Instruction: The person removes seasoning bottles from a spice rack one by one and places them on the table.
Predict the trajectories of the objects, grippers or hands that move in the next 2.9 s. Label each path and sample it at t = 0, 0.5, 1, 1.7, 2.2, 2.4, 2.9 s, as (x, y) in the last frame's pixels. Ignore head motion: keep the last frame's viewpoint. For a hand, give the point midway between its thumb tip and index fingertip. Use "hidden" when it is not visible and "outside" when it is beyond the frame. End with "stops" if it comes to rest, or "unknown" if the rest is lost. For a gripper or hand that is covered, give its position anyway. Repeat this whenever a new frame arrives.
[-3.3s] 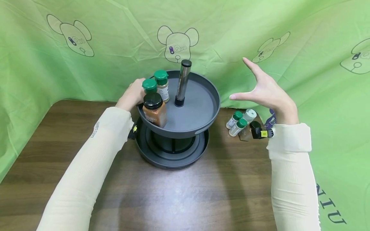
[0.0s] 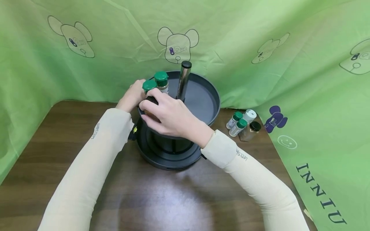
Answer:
brown spice jar with black lid: (151, 110) (152, 107) (152, 107) (152, 109) (154, 110) (161, 110) (175, 103)
right hand: (147, 112) (145, 109) (145, 108) (145, 107) (149, 107) (155, 101) (171, 90)

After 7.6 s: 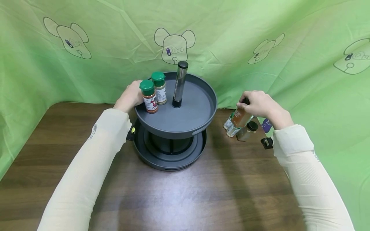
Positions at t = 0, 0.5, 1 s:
brown spice jar with black lid: (242, 114) (243, 123) (243, 128)
right hand: (243, 103) (245, 116) (246, 122)

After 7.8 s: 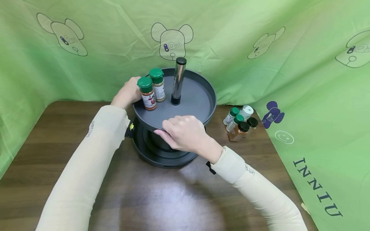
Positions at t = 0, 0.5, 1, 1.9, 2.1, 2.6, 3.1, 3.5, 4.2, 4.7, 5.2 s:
red spice bottle with green cap: (147, 94) (147, 94) (147, 94) (150, 96) (150, 97) (163, 109) (163, 109) (164, 109) (174, 112) (194, 110) (195, 108)
left hand: (148, 86) (148, 85) (147, 85) (146, 85) (146, 83) (147, 75) (149, 78) (148, 81) (146, 77) (151, 73) (145, 78)
right hand: (169, 133) (169, 133) (169, 133) (170, 133) (174, 134) (201, 129) (174, 132) (153, 129) (162, 128) (196, 130) (198, 130)

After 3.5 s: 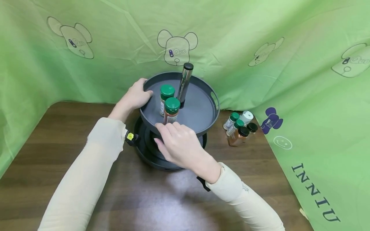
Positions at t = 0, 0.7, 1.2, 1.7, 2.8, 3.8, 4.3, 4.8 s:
red spice bottle with green cap: (171, 112) (180, 115) (199, 113) (200, 111) (199, 111) (199, 111) (199, 111) (196, 111)
left hand: (153, 84) (152, 81) (157, 77) (150, 82) stops
right hand: (159, 132) (168, 130) (200, 133) (202, 133) (211, 122) (207, 102) (197, 105) (199, 109)

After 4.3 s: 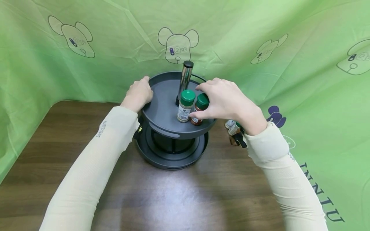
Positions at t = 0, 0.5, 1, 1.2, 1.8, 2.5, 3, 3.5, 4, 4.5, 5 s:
red spice bottle with green cap: (199, 110) (197, 110) (197, 111) (197, 110) (207, 102) (220, 88) (227, 89) (237, 92) (245, 99) (248, 105) (252, 112)
right hand: (198, 104) (200, 108) (202, 106) (202, 105) (209, 98) (227, 83) (233, 85) (242, 90) (249, 98) (252, 103) (260, 111)

